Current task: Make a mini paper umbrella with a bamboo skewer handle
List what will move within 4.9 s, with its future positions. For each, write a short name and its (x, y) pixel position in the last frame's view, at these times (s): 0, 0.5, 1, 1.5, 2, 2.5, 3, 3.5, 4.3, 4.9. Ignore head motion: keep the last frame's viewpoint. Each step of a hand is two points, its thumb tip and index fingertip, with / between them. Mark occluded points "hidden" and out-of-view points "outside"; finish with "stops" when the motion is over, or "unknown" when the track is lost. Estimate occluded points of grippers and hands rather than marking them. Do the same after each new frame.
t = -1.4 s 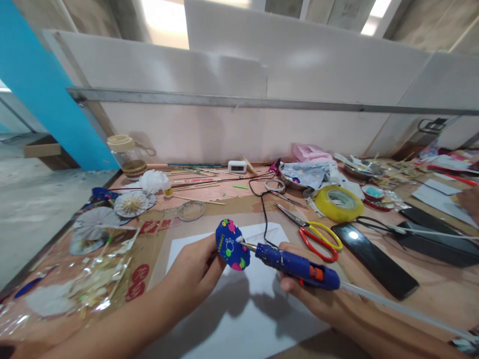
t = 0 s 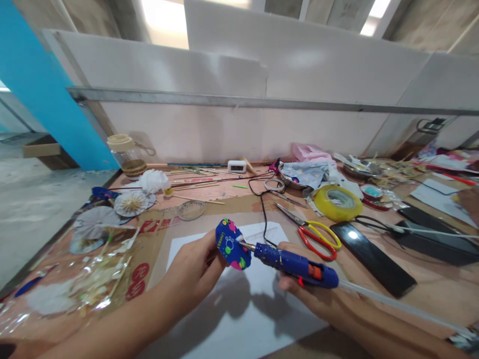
mini blue patterned paper umbrella with bamboo skewer handle: (233, 245) (233, 246) (232, 245) (234, 248) (234, 246) (231, 242) (223, 249) (213, 259) (216, 258) (211, 258)
blue hot glue gun: (297, 266) (297, 266) (298, 266) (297, 264) (302, 249) (300, 244) (298, 240) (290, 233) (261, 220) (262, 221)
left hand: (225, 250)/(227, 258) (224, 250)/(227, 259) (222, 250)/(227, 259) (224, 252)/(231, 261) (221, 246)/(227, 253) (221, 244)/(228, 249) (215, 248)/(217, 253) (164, 197)/(140, 158) (197, 219)/(191, 225) (201, 228)/(197, 238)
right hand: (282, 283)/(290, 281) (284, 285)/(290, 281) (280, 282)/(289, 283) (277, 278)/(286, 280) (283, 256)/(280, 258) unknown

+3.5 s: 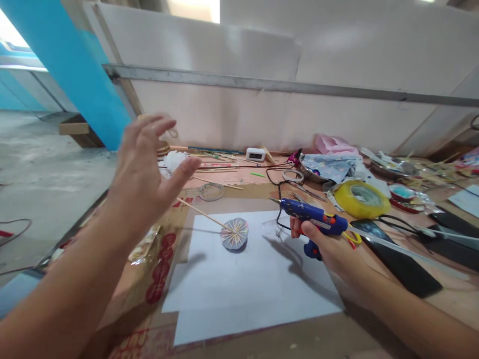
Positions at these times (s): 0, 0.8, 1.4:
blue hot glue gun: (313, 218) (283, 204) (284, 205)
left hand: (199, 169)/(179, 129) (224, 195)/(216, 201) (221, 207)/(217, 216)
right hand: (300, 221)/(296, 234) (277, 202)/(271, 212) (283, 199)/(272, 212)

